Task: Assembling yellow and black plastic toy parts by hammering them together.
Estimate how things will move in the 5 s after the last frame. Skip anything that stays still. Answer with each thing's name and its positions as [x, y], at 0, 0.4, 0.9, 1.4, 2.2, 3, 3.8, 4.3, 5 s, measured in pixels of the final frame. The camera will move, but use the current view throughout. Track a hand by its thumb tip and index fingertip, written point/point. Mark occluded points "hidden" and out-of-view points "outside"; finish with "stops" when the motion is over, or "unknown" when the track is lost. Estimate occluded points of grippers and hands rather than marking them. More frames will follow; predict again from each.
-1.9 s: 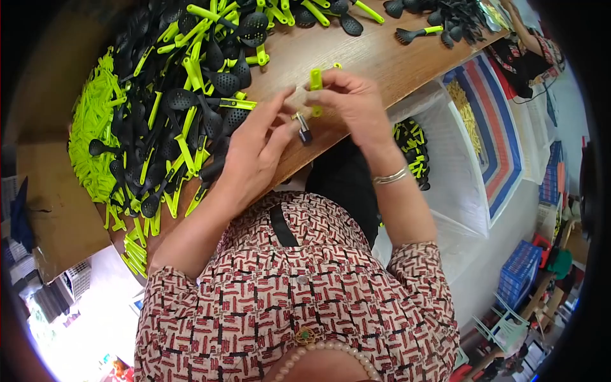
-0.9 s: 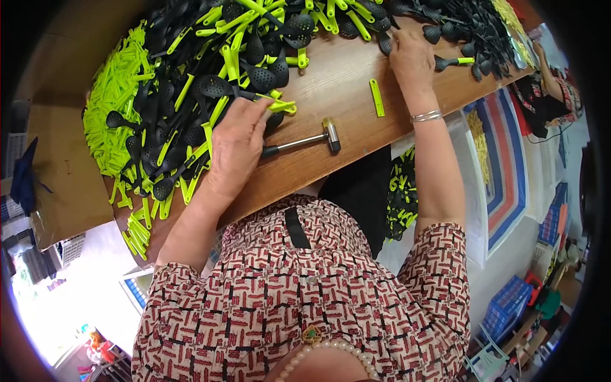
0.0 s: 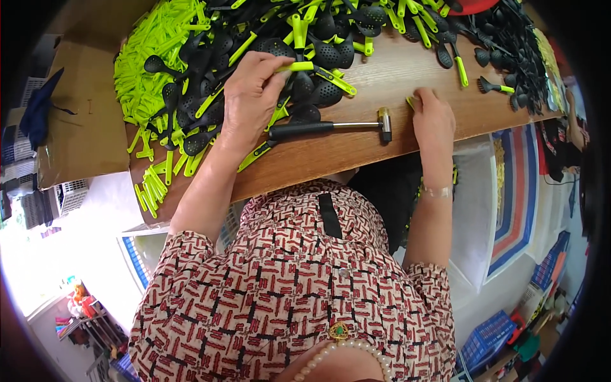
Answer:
yellow-green handle cover: [296, 67] [278, 77] [342, 73] [407, 102] [387, 127] [371, 120] [371, 142] [378, 146] [397, 168]
yellow-green handle cover: [412, 103] [404, 79] stops
black slotted toy spatula with green handle: hidden [300, 76] [442, 86] [418, 100] [394, 127] [384, 136] [378, 155] [384, 156] [404, 176]
left hand: [284, 72]/[289, 62] [261, 81]/[268, 72] [322, 75]/[325, 67] [397, 97]/[403, 97] [373, 115]/[379, 106] [353, 108]/[364, 102] [358, 133]/[373, 130] [353, 142]/[379, 130] [382, 168]/[397, 159]
right hand: [417, 98]/[417, 97] [315, 57]/[314, 59] [430, 80]/[426, 78] [429, 105]/[415, 96] [397, 139]/[390, 121] [389, 147]/[378, 122] [372, 154]/[370, 142] [380, 157]/[383, 148] [398, 178]/[406, 168]

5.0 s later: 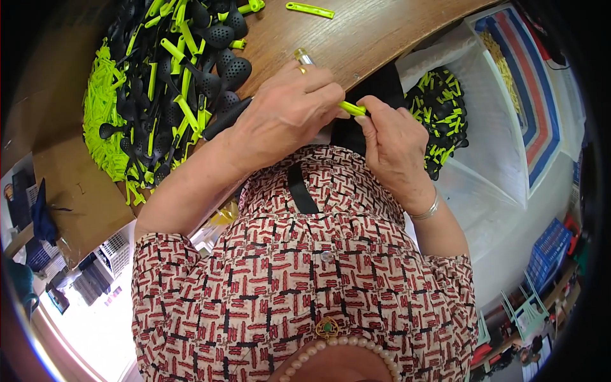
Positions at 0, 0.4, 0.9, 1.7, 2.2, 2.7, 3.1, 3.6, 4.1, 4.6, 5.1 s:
small hammer: [243, 105] [243, 105] [266, 87] [316, 89] [299, 69] [322, 78] [273, 90] [261, 100] [259, 100] [266, 88] [258, 106]
yellow-green handle cover: [351, 109] [343, 94] [361, 52] [357, 52] [362, 55] [362, 52] hidden hidden hidden hidden hidden
black slotted toy spatula with green handle: [364, 114] [359, 103] [378, 83] [378, 84] [381, 83] [382, 80] hidden hidden hidden hidden hidden
left hand: [333, 116]/[341, 100] [328, 104]/[333, 83] [250, 103]/[246, 88] [304, 103]/[300, 95] [294, 79]/[287, 77] [307, 96]/[309, 84] [266, 104]/[265, 94] [258, 118]/[247, 105] [256, 118]/[244, 103] [256, 87]/[244, 69] outside
right hand: [361, 118]/[362, 104] [356, 106]/[365, 112] [375, 71]/[369, 86] [374, 70]/[366, 85] [378, 71]/[373, 87] [382, 73]/[374, 86] [419, 23]/[421, 18] outside [291, 5]/[295, 3] outside outside

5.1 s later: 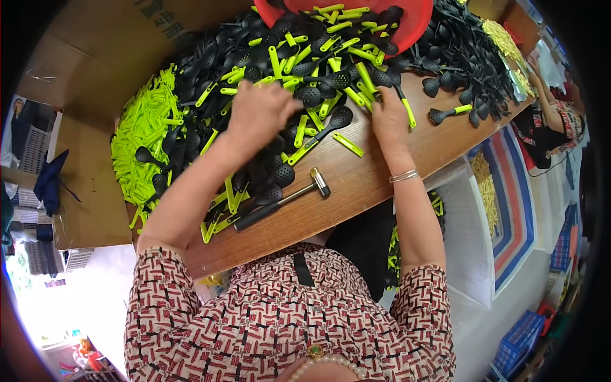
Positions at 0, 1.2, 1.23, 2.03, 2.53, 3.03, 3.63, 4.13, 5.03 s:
small hammer: [284, 202] [294, 181] [295, 181] [328, 183] [310, 217] [305, 214] [294, 211] [292, 195] [332, 208]
black toy spoon with green handle: [372, 88] [372, 201] [370, 203] [364, 208] [412, 216] hidden hidden hidden hidden
black toy utensil with green handle: hidden hidden hidden hidden hidden [357, 103] [351, 146] [378, 153] [375, 198]
left hand: [296, 105]/[287, 105] [280, 190]/[282, 182] [281, 188]/[284, 180] [322, 190]/[326, 183] [313, 230]/[325, 207] [308, 240]/[312, 222] [292, 228]/[294, 212] [290, 219]/[293, 199] [313, 221]/[328, 202]
right hand: [376, 102]/[379, 87] [372, 200]/[365, 201] [370, 201]/[363, 204] [363, 205]/[357, 212] [418, 212]/[420, 210] [356, 112]/[368, 114] [364, 143]/[347, 133] [379, 158]/[375, 147] [376, 202]/[373, 210]

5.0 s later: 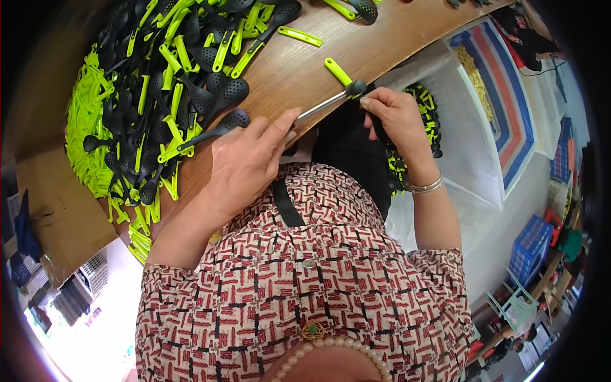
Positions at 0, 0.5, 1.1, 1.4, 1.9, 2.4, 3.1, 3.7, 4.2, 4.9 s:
small hammer: [304, 116] [283, 85] [274, 107] [290, 104] [298, 91] [271, 86] [318, 95] [301, 114] [283, 112] [287, 115]
black toy utensil with green handle: [359, 94] [380, 109] hidden hidden hidden hidden hidden hidden hidden hidden
black toy utensil with green handle: hidden hidden [359, 11] [372, 97] [365, 94] [368, 94] [366, 95] hidden hidden hidden
black toy pasta server with green handle: hidden hidden hidden hidden hidden hidden hidden [336, 3] [335, 30] [377, 34]
left hand: [285, 137]/[297, 108] [267, 113]/[278, 82] [267, 128]/[270, 100] [279, 126]/[287, 96] [273, 118]/[295, 89] [263, 109]/[267, 79] [290, 126]/[311, 93] [281, 137]/[296, 107] [271, 134]/[278, 107] [273, 136]/[281, 109]
right hand: [361, 99]/[360, 108] [384, 109]/[384, 116] [371, 15]/[371, 8] [387, 104]/[377, 102] [380, 104]/[370, 102] [385, 106]/[374, 103] [384, 105]/[374, 105] [346, 9]/[353, 7] [339, 40]/[354, 35] [371, 52]/[359, 28]

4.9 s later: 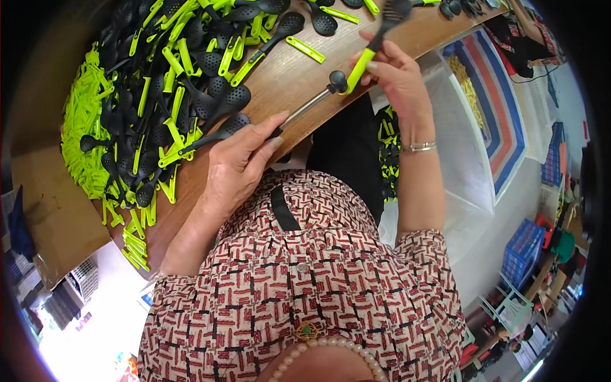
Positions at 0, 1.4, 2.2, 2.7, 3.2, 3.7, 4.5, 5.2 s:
small hammer: [286, 122] [290, 94] [282, 110] [275, 100] [297, 103] [322, 106] [272, 103] [303, 100]
black toy pasta server with green handle: [374, 46] [372, 94] [410, 115] hidden hidden hidden hidden hidden
black toy spoon with green handle: outside outside outside [372, 1] [393, 92] [376, 94] hidden hidden
black toy pasta fork with green handle: [419, 3] [419, 3] [419, 3] [419, 3] [419, 3] [419, 3] [419, 3] [376, 103]
left hand: [272, 143]/[281, 116] [282, 116]/[292, 88] [262, 129]/[276, 103] [258, 121]/[268, 95] [288, 121]/[294, 95] [310, 123]/[323, 98] [264, 120]/[268, 96] [291, 119]/[298, 94]
right hand: [368, 63]/[357, 40] [373, 91]/[374, 89] [416, 110]/[397, 119] outside [394, 83]/[391, 87] [379, 86]/[374, 93] [443, 61]/[447, 71] [372, 107]/[365, 111]

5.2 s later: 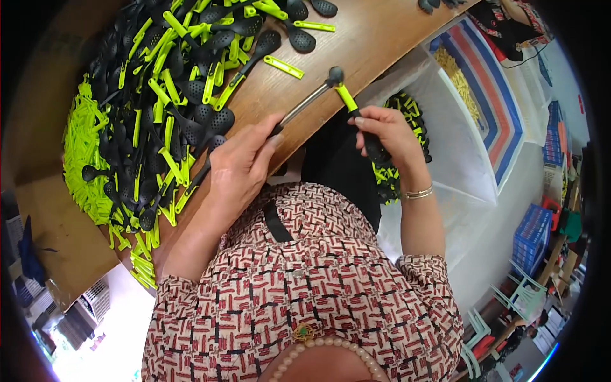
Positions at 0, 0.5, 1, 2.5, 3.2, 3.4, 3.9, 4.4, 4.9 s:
small hammer: [284, 120] [284, 111] [256, 116] [264, 118] [297, 108] [288, 98] [268, 123] [250, 138] [245, 143]
black toy pasta fork with green handle: [357, 115] [348, 114] [390, 119] hidden hidden hidden hidden hidden hidden
black toy skimmer with green handle: hidden hidden hidden [333, 73] [349, 109] [349, 108] hidden hidden hidden
black toy utensil with green handle: hidden hidden hidden hidden hidden hidden hidden outside [362, 38]
left hand: [276, 140]/[279, 115] [267, 131]/[279, 104] [252, 141]/[253, 113] [257, 136]/[260, 111] [278, 138]/[292, 111] [272, 126]/[285, 100] [262, 143]/[263, 118] [245, 159]/[243, 135] [237, 152]/[234, 131]
right hand: [357, 117]/[350, 121] [346, 118]/[339, 122] [403, 93]/[404, 85] [341, 91]/[357, 89] [359, 125]/[355, 119] [360, 123]/[356, 117] [402, 67]/[406, 60] outside [361, 24]/[346, 28]

